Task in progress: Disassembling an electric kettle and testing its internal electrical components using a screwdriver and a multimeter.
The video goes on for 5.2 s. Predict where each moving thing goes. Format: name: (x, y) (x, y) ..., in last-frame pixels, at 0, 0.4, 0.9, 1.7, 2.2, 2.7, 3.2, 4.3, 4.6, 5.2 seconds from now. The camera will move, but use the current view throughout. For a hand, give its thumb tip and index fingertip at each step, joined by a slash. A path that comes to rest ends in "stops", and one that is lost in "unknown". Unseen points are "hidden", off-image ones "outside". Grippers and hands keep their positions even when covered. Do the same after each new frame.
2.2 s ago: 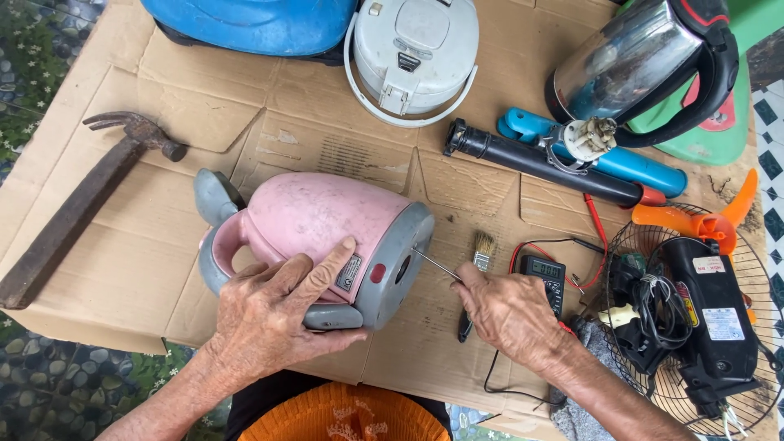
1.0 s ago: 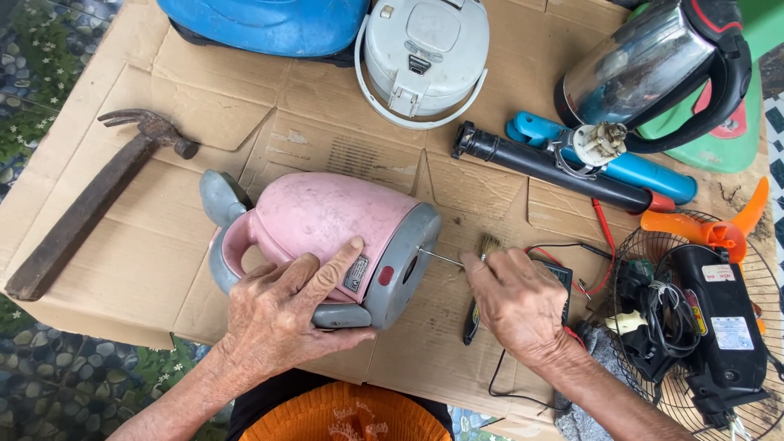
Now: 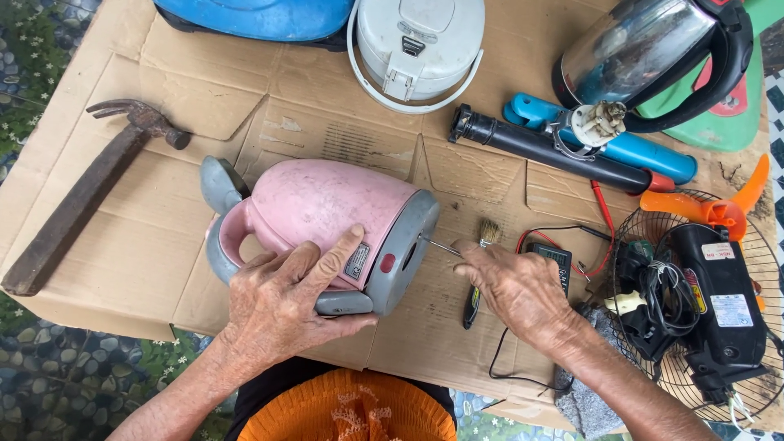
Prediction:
right hand: (461, 269)/(463, 247) (490, 255)/(470, 244) (467, 259)/(465, 264) (461, 261)/(456, 264) (459, 265)/(449, 265) (460, 265)/(452, 264) (469, 252)/(465, 248) (434, 250)/(433, 242) (430, 239)/(428, 244) (428, 240)/(429, 242)

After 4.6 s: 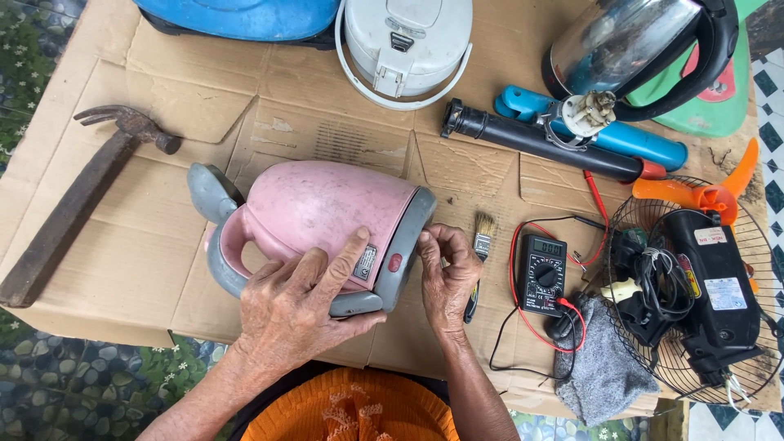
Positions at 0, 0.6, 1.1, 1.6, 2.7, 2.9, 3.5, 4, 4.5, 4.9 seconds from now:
round grey kettle base cover: (407, 250) (408, 250) (408, 249) (410, 249) (409, 252) (409, 252) (409, 252) (428, 260) (428, 260) (426, 339)
left hand: (391, 307)/(361, 233) (393, 308)/(363, 233) (391, 308)/(363, 232) (392, 309)/(365, 232) (390, 310)/(363, 237) (390, 310)/(362, 237) (392, 309)/(362, 234) (395, 309)/(363, 239) (389, 316)/(358, 247) (385, 321)/(348, 248)
right hand: (426, 234)/(424, 239) (424, 235)/(425, 237) (424, 236)/(425, 239) (425, 237)/(425, 242) (433, 255)/(428, 247) (425, 246)/(427, 237) (426, 245)/(425, 248) (500, 215)/(504, 212) (525, 262)/(509, 263) (463, 293)/(455, 290)

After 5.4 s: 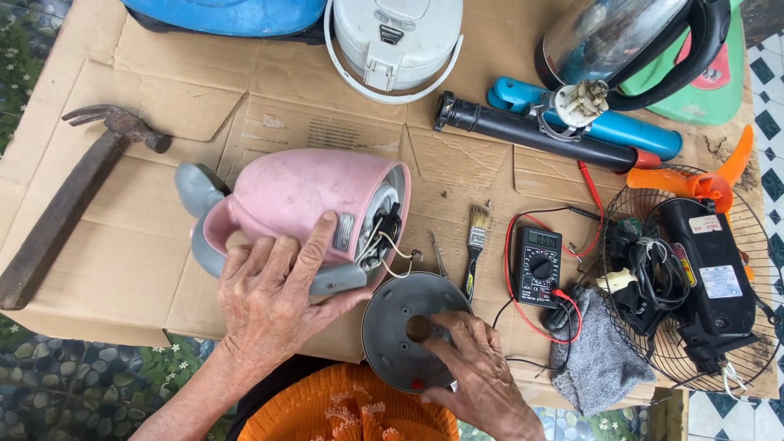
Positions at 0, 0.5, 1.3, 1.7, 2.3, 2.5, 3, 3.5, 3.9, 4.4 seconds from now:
pink electric kettle: (309, 211) (310, 201) (306, 174) (304, 176) (283, 171) (285, 172) stops
round grey kettle base cover: (416, 332) (420, 324) (477, 214) (482, 174) (385, 198) (378, 196) (372, 184) (367, 194) stops
left hand: (379, 291)/(328, 213) (366, 269)/(313, 193) (332, 221)/(277, 148) (334, 231)/(277, 153) (328, 236)/(279, 156) (329, 236)/(281, 155) (330, 248)/(283, 165) stops
right hand: (424, 398)/(425, 347) (451, 372)/(434, 359) (558, 218)/(555, 188) (513, 173)/(500, 156) (447, 185)/(439, 168) (435, 182)/(425, 164) (410, 174)/(415, 150) (405, 182)/(405, 163) (406, 187)/(405, 164) (411, 194)/(411, 187)

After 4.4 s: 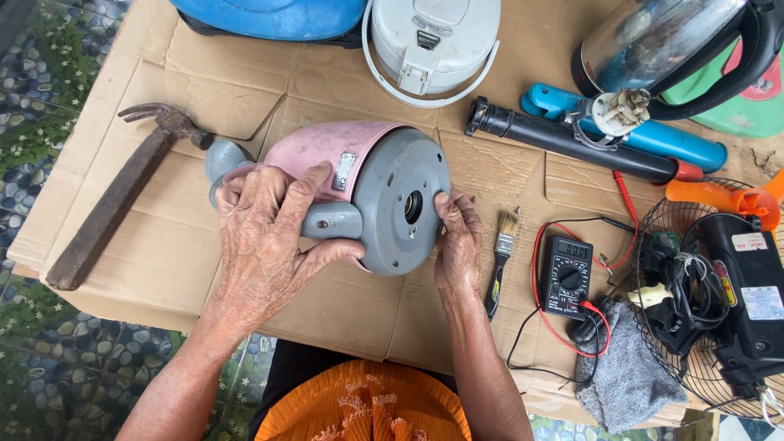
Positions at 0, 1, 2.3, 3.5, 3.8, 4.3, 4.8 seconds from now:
pink electric kettle: (325, 180) (332, 151) (341, 152) (348, 152) (345, 157) (342, 161) (338, 168)
round grey kettle base cover: (403, 202) (403, 140) (497, 121) (428, 165) (425, 171) (451, 170) (431, 172)
left hand: (366, 252)/(326, 171) (355, 138)/(332, 69) (370, 164)/(341, 92) (418, 197)/(383, 127) (409, 208)/(377, 136) (401, 220)/(372, 148) (404, 231)/(375, 158)
right hand: (441, 199)/(441, 192) (454, 155)/(439, 176) (514, 160)/(542, 137) (392, 220)/(445, 152) (417, 234)/(440, 178) (411, 239)/(455, 202) (450, 211)/(445, 176)

